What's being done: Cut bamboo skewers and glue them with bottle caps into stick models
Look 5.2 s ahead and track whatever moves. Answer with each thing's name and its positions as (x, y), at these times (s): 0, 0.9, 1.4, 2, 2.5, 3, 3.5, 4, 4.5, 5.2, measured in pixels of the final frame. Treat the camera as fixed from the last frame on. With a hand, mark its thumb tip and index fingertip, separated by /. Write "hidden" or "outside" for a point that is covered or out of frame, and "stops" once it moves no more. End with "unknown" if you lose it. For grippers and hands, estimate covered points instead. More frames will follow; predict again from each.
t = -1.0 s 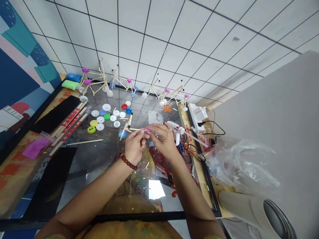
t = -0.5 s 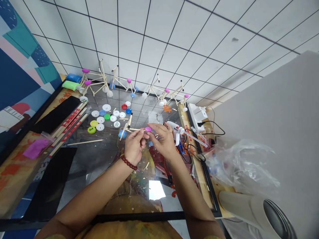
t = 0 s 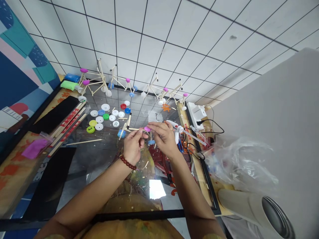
stick bicycle model with blue caps and pink seat: (135, 129) (134, 129) (136, 129) (135, 130) (136, 130) (138, 131) (138, 131) (136, 131) (137, 130) (145, 98)
left hand: (145, 128)/(144, 131) (144, 128)/(144, 129) (145, 128)/(144, 130) (145, 128)/(145, 131) (144, 137)/(141, 134) (119, 136)/(117, 125) unknown
right hand: (155, 132)/(145, 128) (157, 133)/(149, 122) (159, 135)/(148, 126) (156, 135)/(145, 129) (161, 134)/(157, 123) (154, 137)/(153, 126) (148, 138)/(149, 124) (147, 137)/(145, 129) (148, 136)/(145, 128) (154, 105)/(152, 101)

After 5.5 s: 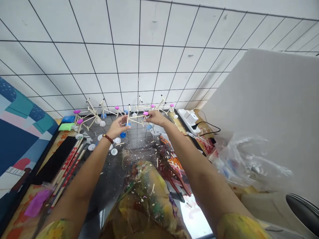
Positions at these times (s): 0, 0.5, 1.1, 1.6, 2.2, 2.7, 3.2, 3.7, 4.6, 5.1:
left hand: (131, 128)/(129, 117) (133, 131)/(131, 120) (132, 128)/(130, 116) (123, 127)/(120, 116) (134, 183)/(136, 172) (124, 186)/(127, 176) (125, 185)/(127, 175) (130, 175)/(131, 165) (132, 129)/(132, 115) (134, 129)/(134, 117)
right hand: (144, 122)/(143, 119) (147, 126)/(146, 120) (147, 123)/(146, 118) (159, 113)/(156, 110) (137, 205)/(142, 206) (138, 195)/(134, 194) (131, 203)/(134, 199) (135, 209)/(134, 207) (134, 193)/(132, 196) (132, 192)/(130, 194)

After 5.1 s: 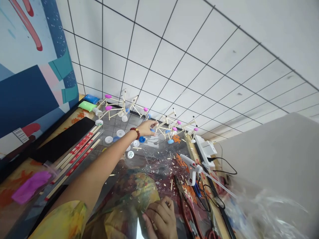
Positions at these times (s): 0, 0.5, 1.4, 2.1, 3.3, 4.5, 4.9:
bamboo skewer: (111, 175) (111, 175) (111, 175) (111, 175) (111, 175) (161, 213) (161, 216)
left hand: (155, 136)/(159, 125) (154, 136)/(157, 125) (155, 137)/(155, 123) (165, 186)/(159, 168) (158, 219)/(167, 207) (175, 225)/(164, 209) (169, 222)/(165, 220)
right hand: (147, 212)/(145, 215) (148, 215)/(146, 215) (146, 216)/(146, 215) (158, 214)/(155, 210) (159, 212)/(156, 213) (168, 210)/(162, 203) (177, 203)/(172, 194)

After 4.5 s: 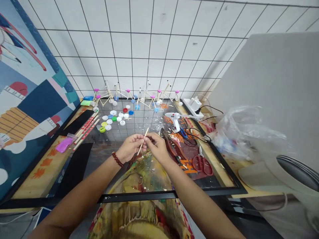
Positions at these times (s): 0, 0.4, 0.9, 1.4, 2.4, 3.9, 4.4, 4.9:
bamboo skewer: (143, 142) (143, 143) (141, 139) (129, 131) (125, 128) stops
red-handled pliers: (170, 144) (170, 144) (169, 143) (168, 141) (161, 136) (136, 138) stops
left hand: (147, 140)/(145, 139) (146, 142)/(147, 146) (144, 139)/(145, 144) (132, 130)/(136, 131) (128, 128)/(130, 130) (132, 130)/(131, 132) stops
right hand: (145, 138)/(143, 137) (151, 132)/(150, 131) (158, 137)/(159, 134) (172, 151)/(178, 146) (159, 151)/(162, 148) (177, 119)/(179, 123) (190, 135)/(191, 140) unknown

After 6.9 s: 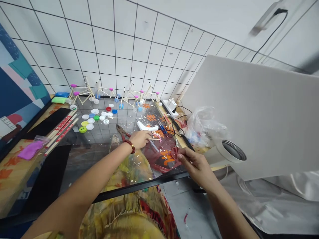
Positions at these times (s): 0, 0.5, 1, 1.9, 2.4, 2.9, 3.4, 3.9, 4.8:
bamboo skewer: (153, 139) (137, 118) (118, 125) (120, 128) (116, 127) (117, 125) stops
red-handled pliers: (123, 134) (123, 134) (123, 134) (123, 134) (123, 134) (123, 134) (123, 134) (123, 134) (128, 141)
white hot glue gun: (146, 127) (146, 127) (146, 127) (146, 127) (144, 129) (148, 122) (153, 116) stops
left hand: (147, 141)/(153, 142) (139, 125)/(142, 122) (126, 128)/(125, 126) (127, 131)/(127, 129) (125, 129)/(123, 126) (126, 129)/(124, 127) (126, 129)/(124, 127) (122, 126)/(124, 126) (124, 126)/(127, 129)

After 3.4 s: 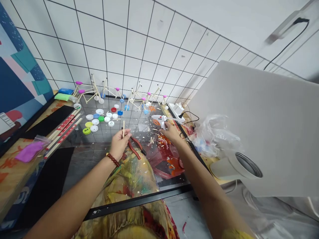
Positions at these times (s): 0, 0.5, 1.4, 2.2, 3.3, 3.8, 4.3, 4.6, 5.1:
bamboo skewer: (124, 129) (123, 128) (126, 128) (126, 129) (140, 138) (143, 143) stops
red-handled pliers: (135, 146) (135, 146) (133, 147) (134, 146) (132, 143) (131, 139) stops
left hand: (133, 134)/(131, 131) (129, 130)/(130, 130) (132, 131)/(133, 133) (132, 131)/(133, 134) (141, 140)/(142, 140) (144, 146)/(146, 148) (144, 146)/(144, 151) stops
right hand: (160, 130)/(161, 125) (147, 138)/(149, 139) (141, 142)/(140, 138) (141, 143)/(139, 139) (142, 144)/(140, 138) (145, 144)/(141, 136) (144, 144)/(140, 137) stops

